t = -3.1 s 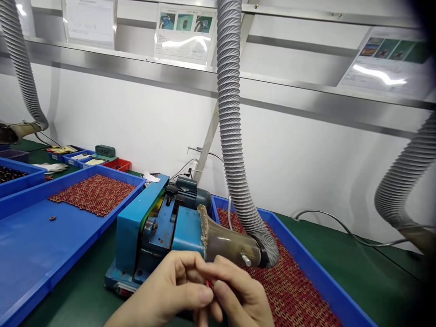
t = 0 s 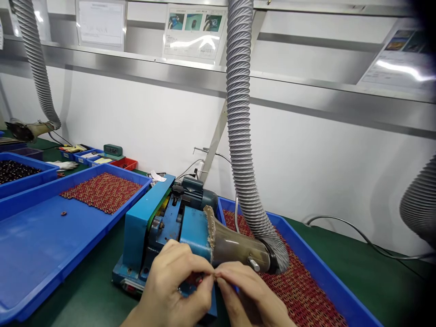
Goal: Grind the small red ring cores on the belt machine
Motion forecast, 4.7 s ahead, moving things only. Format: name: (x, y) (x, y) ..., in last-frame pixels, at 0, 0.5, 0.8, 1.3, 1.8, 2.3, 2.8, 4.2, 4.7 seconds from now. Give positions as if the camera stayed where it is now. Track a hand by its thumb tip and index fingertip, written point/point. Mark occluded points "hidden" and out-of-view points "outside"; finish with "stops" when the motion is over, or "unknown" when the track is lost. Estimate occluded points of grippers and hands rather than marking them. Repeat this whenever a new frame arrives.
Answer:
left hand: (201, 266)/(211, 282) (204, 269)/(216, 274) (204, 263)/(215, 282) (201, 263)/(213, 280) (202, 269)/(215, 277) (202, 270)/(211, 287) (201, 266)/(211, 282) (205, 271)/(214, 287) (203, 269)/(213, 287)
right hand: (221, 274)/(219, 274) (222, 259)/(217, 292) (215, 278)/(212, 273) (218, 276)/(219, 270) (220, 267)/(217, 284) (214, 280)/(213, 279) (218, 277)/(218, 270) (218, 282)/(220, 279) (233, 274)/(224, 293)

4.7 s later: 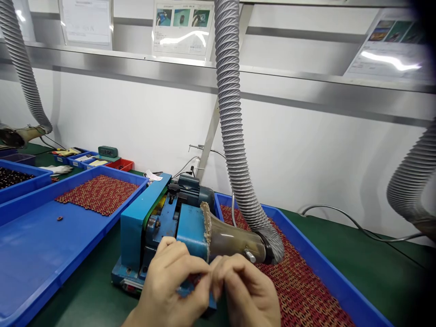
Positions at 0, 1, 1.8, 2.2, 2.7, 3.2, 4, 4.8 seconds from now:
small red wire-wound ring core: (211, 280) (210, 282) (192, 261) (206, 261) (194, 265) (197, 261) (194, 261) (193, 261)
left hand: (197, 264)/(207, 281) (201, 278)/(211, 295) (192, 243)/(195, 253) (203, 283)/(211, 258) (183, 233)/(187, 237) (177, 233)/(180, 240) (196, 257)/(194, 244) (194, 247)/(195, 255)
right hand: (225, 267)/(217, 286) (231, 271)/(225, 283) (198, 261)/(199, 255) (211, 258)/(209, 248) (200, 270)/(198, 261) (200, 259)/(199, 254) (197, 259)/(195, 254) (197, 260)/(197, 253)

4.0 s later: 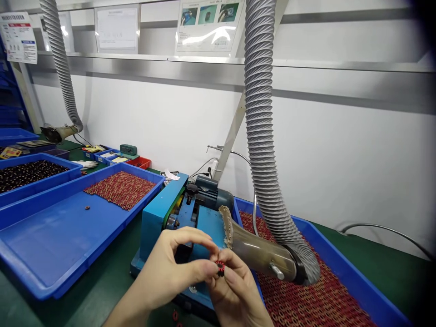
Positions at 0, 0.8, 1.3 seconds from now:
left hand: (221, 264)/(219, 250) (219, 253)/(221, 262) (187, 224)/(191, 236)

